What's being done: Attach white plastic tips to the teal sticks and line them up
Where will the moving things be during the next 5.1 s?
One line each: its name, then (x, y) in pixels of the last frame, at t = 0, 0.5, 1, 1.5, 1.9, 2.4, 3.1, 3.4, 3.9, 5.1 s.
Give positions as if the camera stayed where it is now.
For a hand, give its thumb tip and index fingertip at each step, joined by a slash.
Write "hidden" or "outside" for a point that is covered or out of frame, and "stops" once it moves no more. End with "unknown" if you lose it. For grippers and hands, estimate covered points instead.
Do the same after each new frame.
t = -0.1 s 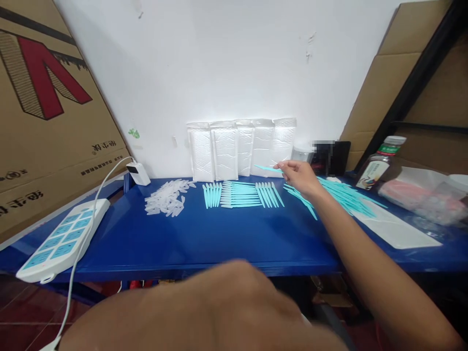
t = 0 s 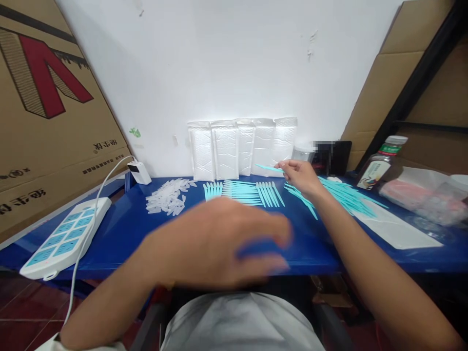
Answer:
teal plastic stick: (270, 169) (272, 170) (272, 173) (260, 174) (251, 167) (247, 178) (245, 183) (247, 184) (275, 174) (277, 187)
small white plastic tip: hidden hidden (196, 186) (198, 184) (223, 177) (228, 180) (232, 183) hidden hidden hidden
left hand: (272, 250)/(280, 248) (193, 188)/(194, 185) (198, 190)/(194, 187) (203, 185)/(196, 185) (225, 176)/(224, 175) (231, 181)/(227, 182) (234, 183)/(231, 184) (230, 179)/(228, 178) (200, 181)/(195, 182) (197, 184)/(190, 185)
right hand: (276, 161)/(275, 168) (278, 162)/(274, 170) (276, 165)/(273, 171) (265, 170)/(265, 177) (257, 165)/(255, 170) (256, 176)/(252, 179) (251, 182)/(250, 185) (253, 184)/(252, 190) (280, 174)/(279, 176) (272, 182)/(270, 184)

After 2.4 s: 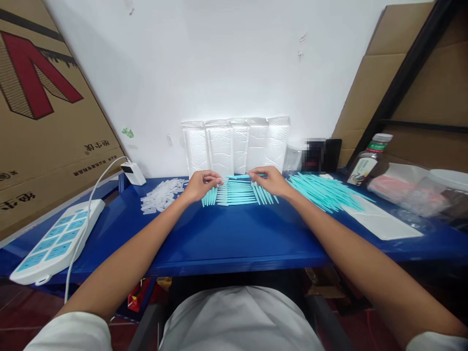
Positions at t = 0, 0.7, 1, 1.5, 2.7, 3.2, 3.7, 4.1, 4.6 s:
teal plastic stick: (241, 176) (238, 182) (241, 182) (268, 172) (270, 185) stops
teal plastic stick: hidden hidden hidden hidden hidden hidden hidden (291, 172) (271, 166)
left hand: (224, 180)/(221, 181) (227, 182)/(225, 183) (223, 178)/(221, 177) (194, 181)/(189, 182) (191, 184)/(185, 185) (185, 190)/(180, 187) (184, 190)/(177, 188) (183, 195)/(176, 192) unknown
right hand: (249, 175)/(246, 177) (244, 180)/(243, 184) (246, 183)/(246, 188) (273, 172)/(272, 174) (266, 180)/(264, 182) (287, 189)/(292, 188) (292, 192)/(296, 190) (287, 174)/(291, 174) (274, 168)/(272, 167)

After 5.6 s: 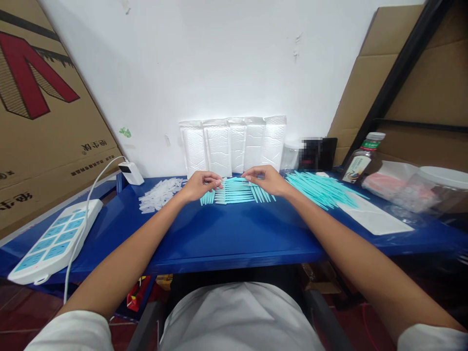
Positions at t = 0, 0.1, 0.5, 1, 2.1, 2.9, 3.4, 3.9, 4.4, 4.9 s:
teal plastic stick: (237, 178) (237, 178) (237, 179) (235, 180) (264, 184) stops
left hand: (224, 182)/(222, 183) (224, 182)/(222, 183) (223, 183)/(222, 183) (228, 186)/(227, 187) (223, 178)/(220, 177) (222, 178)/(219, 177) (222, 178)/(220, 177) (223, 179)/(220, 178) (212, 177)/(210, 177) (177, 195)/(171, 191)
right hand: (245, 178)/(242, 178) (245, 177)/(242, 178) (246, 177)/(243, 178) (240, 183)/(237, 184) (257, 185)/(260, 187) (259, 187)/(262, 187) (263, 189)/(264, 188) (263, 189)/(264, 188) (265, 181)/(268, 182) (286, 195)/(290, 193)

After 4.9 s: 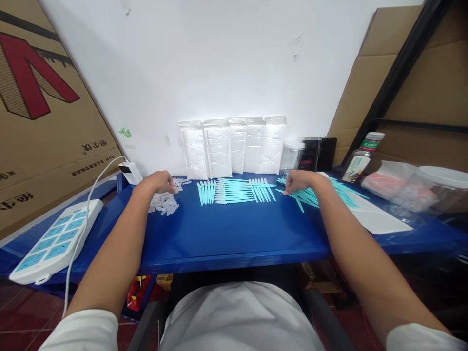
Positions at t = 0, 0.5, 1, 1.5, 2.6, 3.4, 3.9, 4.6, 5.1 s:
teal plastic stick: hidden (286, 178) (277, 164) (259, 171) (239, 180) stops
small white plastic tip: hidden hidden (176, 207) (201, 191) (224, 183) (224, 182) (226, 178) stops
left hand: (178, 195)/(172, 191) (178, 208)/(173, 204) (174, 211)/(170, 204) (205, 195)/(201, 196) (229, 187)/(224, 189) (228, 183)/(224, 186) (224, 179)/(221, 181) (227, 181)/(224, 182) (230, 180)/(226, 182)
right hand: (287, 195)/(290, 193) (278, 180)/(287, 184) (273, 164)/(274, 165) (262, 166)/(266, 175) (246, 180)/(245, 182) (242, 182)/(242, 184) (246, 176)/(244, 178) (241, 180)/(239, 182) (241, 183)/(239, 181)

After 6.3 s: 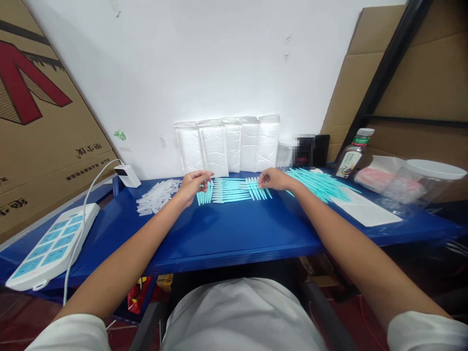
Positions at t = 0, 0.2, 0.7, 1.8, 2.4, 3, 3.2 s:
teal plastic stick: hidden hidden hidden hidden (278, 171) (269, 170) (259, 169)
small white plastic tip: hidden hidden hidden hidden hidden (194, 185) (206, 175)
left hand: (214, 173)/(214, 176) (215, 174)/(214, 177) (216, 174)/(214, 177) (185, 186)/(178, 186) (174, 202)/(172, 196) (199, 191)/(195, 188) (209, 180)/(208, 175)
right hand: (259, 189)/(261, 185) (258, 189)/(260, 185) (255, 187)/(257, 186) (283, 188)/(290, 183) (272, 171)/(275, 171) (264, 172)/(264, 173) (261, 173)/(257, 170)

